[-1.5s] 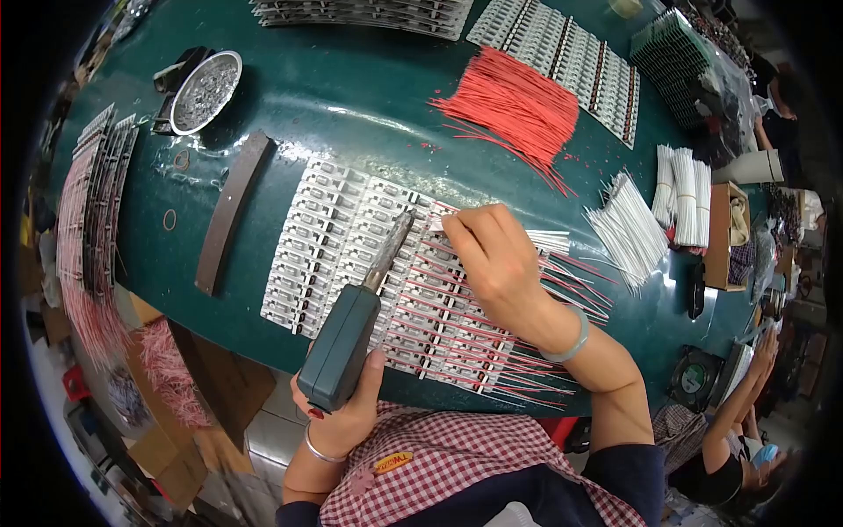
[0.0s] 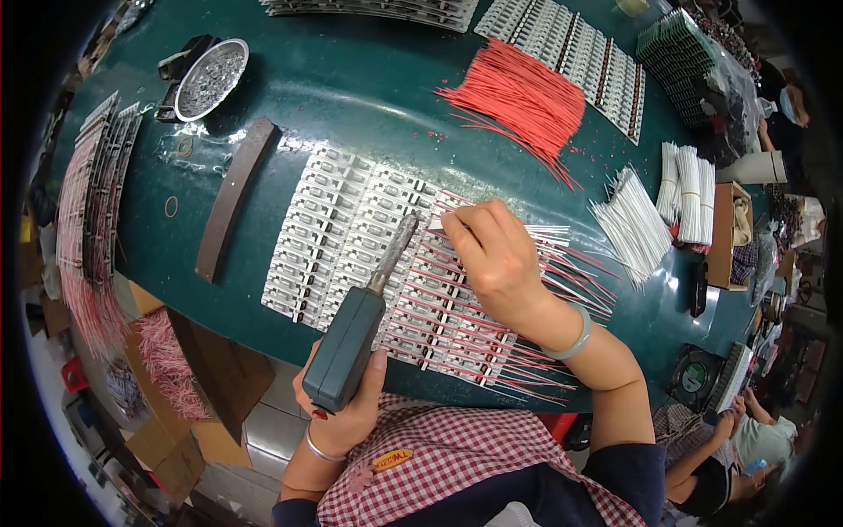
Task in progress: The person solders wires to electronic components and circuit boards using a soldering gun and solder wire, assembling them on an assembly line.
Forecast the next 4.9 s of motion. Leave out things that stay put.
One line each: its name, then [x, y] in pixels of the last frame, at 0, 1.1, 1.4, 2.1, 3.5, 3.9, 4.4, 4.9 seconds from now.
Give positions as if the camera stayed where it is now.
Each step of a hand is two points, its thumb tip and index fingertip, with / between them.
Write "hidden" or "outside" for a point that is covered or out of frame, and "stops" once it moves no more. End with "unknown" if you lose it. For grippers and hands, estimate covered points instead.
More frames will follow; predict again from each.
dark green soldering gun: [353, 325] [299, 315] [336, 328] [369, 330] [364, 343] [355, 348] [351, 353] [362, 352]
small bunch of white wires: [537, 236] [539, 235] [531, 239] [531, 238] [524, 248] [523, 249] [524, 261] [521, 260]
left hand: [378, 353]/[362, 335] [338, 367]/[310, 311] [363, 371]/[341, 334] [383, 359]/[370, 346] [378, 373]/[366, 357] [376, 376]/[362, 362] [370, 384]/[356, 366] [378, 383]/[364, 369]
right hand: [460, 249]/[451, 218] [462, 247]/[453, 218] [458, 259]/[445, 223] [454, 263]/[445, 227] [449, 274]/[438, 238] [449, 274]/[438, 237] [447, 283]/[434, 249] [444, 285]/[430, 249]

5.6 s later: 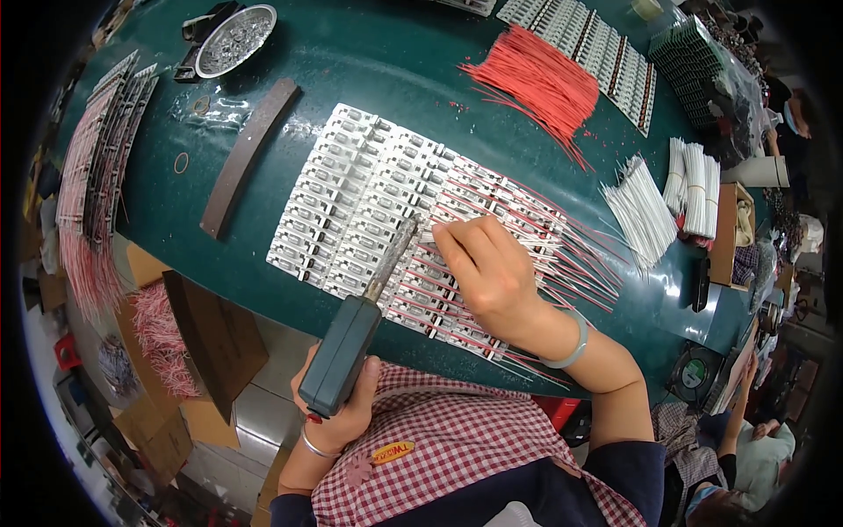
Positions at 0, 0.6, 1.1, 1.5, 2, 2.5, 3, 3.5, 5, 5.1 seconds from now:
dark green soldering gun: [349, 333] [361, 332] [346, 341] [352, 343] [356, 342] [359, 342] [341, 353] [350, 352] [351, 359] [351, 359]
small bunch of white wires: [533, 242] [529, 243] [530, 246] [526, 256] [525, 257] [524, 258] [524, 261] [521, 269] [515, 286] [515, 286]
left hand: [370, 363]/[357, 346] [375, 364]/[365, 350] [369, 367]/[357, 351] [371, 373]/[358, 353] [375, 373]/[362, 357] [374, 373]/[363, 356] [365, 378]/[352, 359] [368, 382]/[356, 363] [367, 389]/[355, 373] [367, 388]/[355, 373]
right hand: [454, 264]/[445, 228] [451, 264]/[443, 229] [453, 267]/[443, 231] [447, 277]/[437, 242] [446, 277]/[438, 239] [448, 276]/[434, 241] [446, 278]/[435, 245] [443, 285]/[434, 252] [437, 295]/[424, 262] [438, 295]/[424, 262]

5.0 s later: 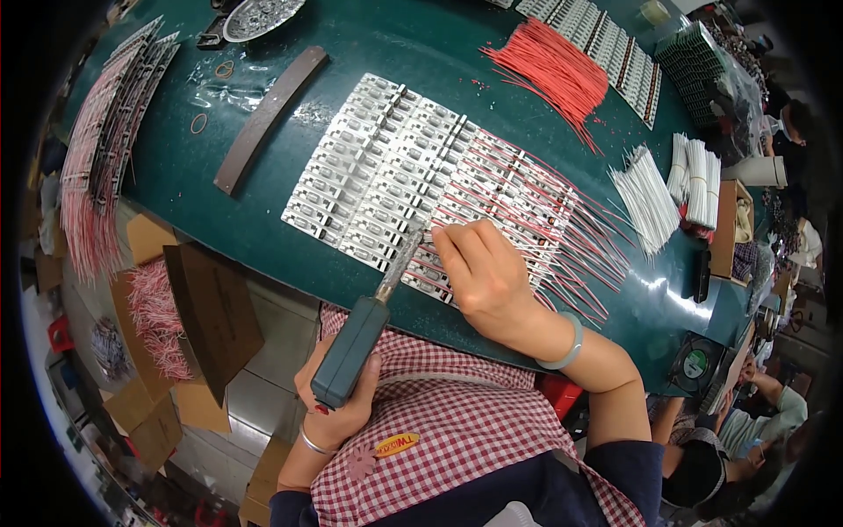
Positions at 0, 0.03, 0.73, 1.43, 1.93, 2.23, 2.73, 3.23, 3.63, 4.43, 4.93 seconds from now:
dark green soldering gun: [358, 331] [358, 331] [343, 342] [354, 341] [343, 348] [343, 349] [349, 351] [348, 350] [343, 356] [349, 356] [336, 365]
small bunch of white wires: [529, 256] [530, 256] [529, 262] [526, 267] [526, 268] [525, 270] [521, 279] [521, 280] [522, 283] [516, 292] [515, 293]
left hand: [374, 362]/[362, 345] [374, 362]/[362, 345] [365, 368]/[353, 353] [370, 371]/[358, 353] [364, 375]/[354, 361] [362, 377]/[352, 361] [365, 378]/[353, 362] [364, 380]/[352, 364] [361, 383]/[350, 366] [363, 386]/[350, 367] [355, 390]/[344, 376]
right hand: [451, 264]/[441, 228] [452, 264]/[441, 228] [449, 268]/[442, 235] [449, 274]/[437, 239] [441, 270]/[439, 240] [447, 274]/[436, 242] [442, 281]/[431, 253] [440, 282]/[431, 253] [438, 284]/[431, 256] [437, 290]/[422, 262] [437, 291]/[423, 263]

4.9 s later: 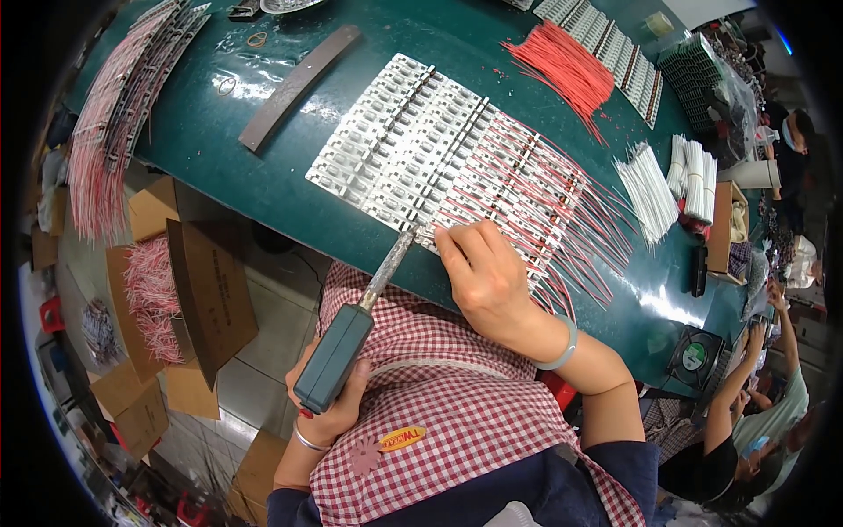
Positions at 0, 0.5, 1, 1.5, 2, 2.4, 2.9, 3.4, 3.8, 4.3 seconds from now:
dark green soldering gun: [342, 339] [348, 339] [340, 341] [300, 336] [300, 323] [314, 318] [309, 325] [275, 311] [247, 262] [253, 231]
left hand: [360, 366]/[350, 350] [363, 369]/[351, 352] [361, 369]/[349, 351] [330, 360]/[312, 328] [324, 350]/[308, 322] [334, 345]/[322, 329] [331, 349]/[320, 334] [308, 333]/[298, 305] [288, 293]/[293, 296] [291, 271]/[289, 297]
right hand: [453, 262]/[441, 231] [450, 272]/[436, 243] [447, 273]/[435, 244] [448, 270]/[430, 244] [404, 235]/[387, 209] [404, 236]/[389, 207] [402, 236]/[388, 209] [528, 188]/[526, 174] [614, 196]/[614, 192] [616, 187]/[617, 182]

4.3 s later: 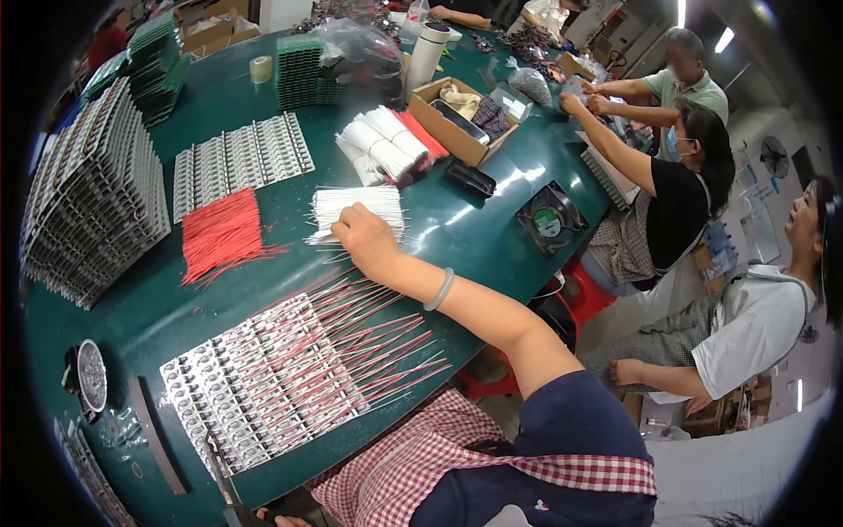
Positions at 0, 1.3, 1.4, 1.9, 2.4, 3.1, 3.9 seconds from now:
dark green soldering gun: [238, 516] hidden hidden [207, 478] [211, 437] [213, 430] [216, 438]
small bunch of white wires: [356, 219] [271, 233] [262, 242] [249, 306] [241, 309] stops
left hand: [276, 514]/[297, 524] [215, 472]/[232, 475] [215, 504]/[229, 498] [238, 478]/[207, 470] [235, 445]/[219, 442] [234, 440]/[223, 439] [239, 447]/[229, 446]
right hand: [343, 237]/[339, 233] [287, 293]/[278, 285] [265, 304]/[258, 297] [228, 349]/[210, 350] [227, 349]/[203, 344] stops

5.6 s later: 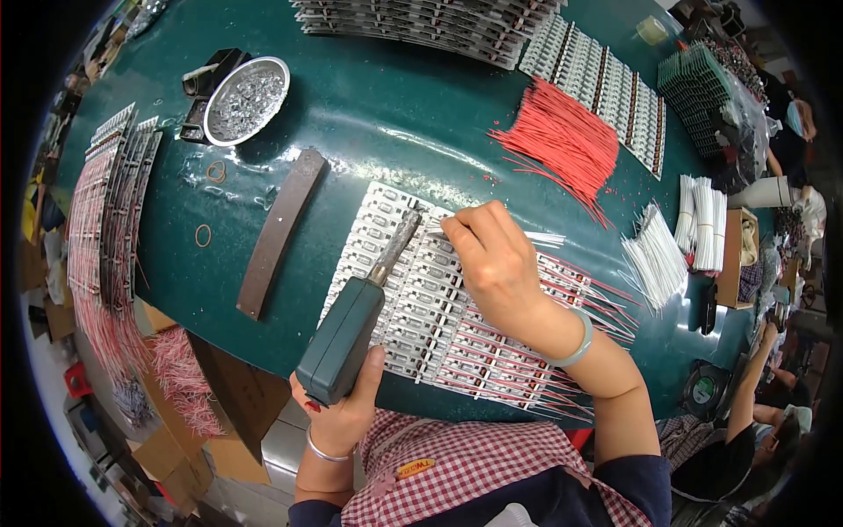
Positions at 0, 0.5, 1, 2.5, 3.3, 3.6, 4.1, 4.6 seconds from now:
dark green soldering gun: [350, 318] [356, 323] [350, 328] [354, 340] [350, 351] [357, 350] [342, 359] [345, 364]
small bunch of white wires: [531, 238] [526, 242] [527, 240] [521, 253] [520, 265] [520, 266] [518, 267] [515, 278]
left hand: [374, 351]/[358, 335] [376, 355]/[361, 341] [375, 362]/[357, 343] [375, 370]/[360, 356] [370, 378]/[354, 363] [372, 378]/[357, 365] [365, 385]/[347, 367] [366, 388]/[348, 372]
right hand: [461, 250]/[452, 221] [456, 258]/[447, 228] [454, 258]/[446, 229] [451, 272]/[442, 241] [452, 282]/[436, 253] [451, 284]/[435, 252] [448, 285]/[438, 254] [442, 293]/[431, 266]

